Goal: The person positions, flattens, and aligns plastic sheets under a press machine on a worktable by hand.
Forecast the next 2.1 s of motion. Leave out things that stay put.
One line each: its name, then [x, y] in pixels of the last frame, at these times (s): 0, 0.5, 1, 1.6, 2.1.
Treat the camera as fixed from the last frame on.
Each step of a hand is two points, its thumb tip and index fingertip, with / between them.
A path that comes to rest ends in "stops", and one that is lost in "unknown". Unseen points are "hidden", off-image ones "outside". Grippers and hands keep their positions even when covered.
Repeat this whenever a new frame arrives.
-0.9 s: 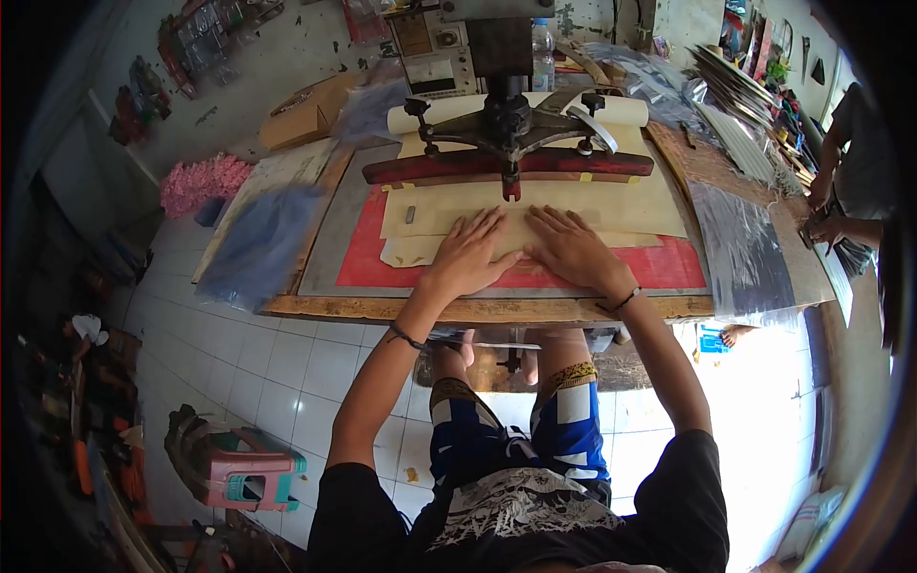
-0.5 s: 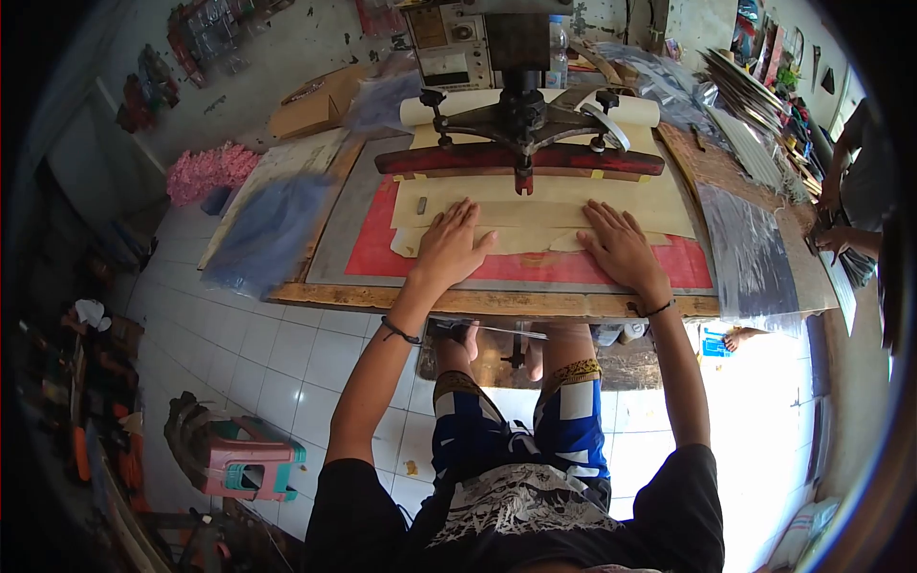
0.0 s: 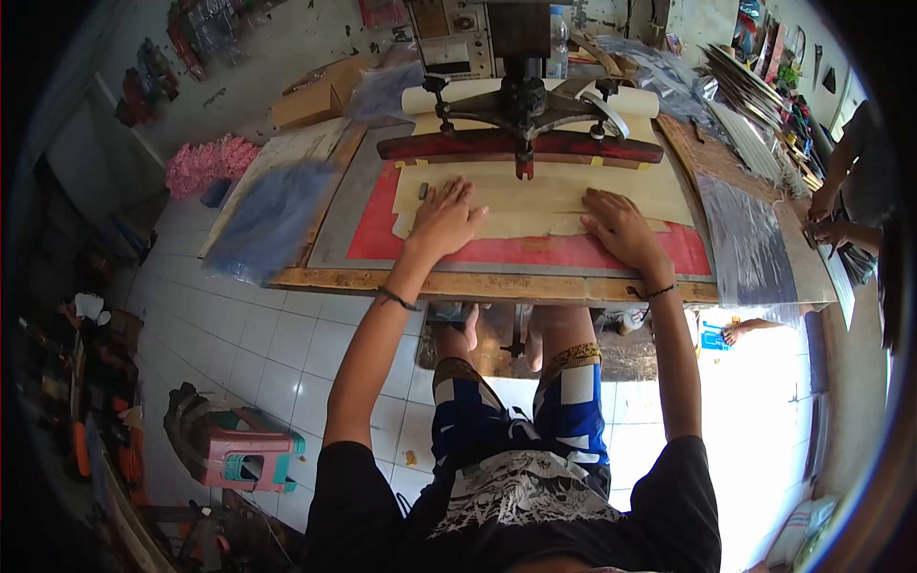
left hand: [483, 210]/[466, 182] [479, 202]/[455, 176] [478, 195]/[449, 167] [479, 191]/[448, 163] [469, 203]/[453, 174]
right hand: [586, 220]/[589, 202] [644, 572]/[610, 530] [581, 216]/[583, 194] [582, 215]/[582, 192] [583, 200]/[583, 187]

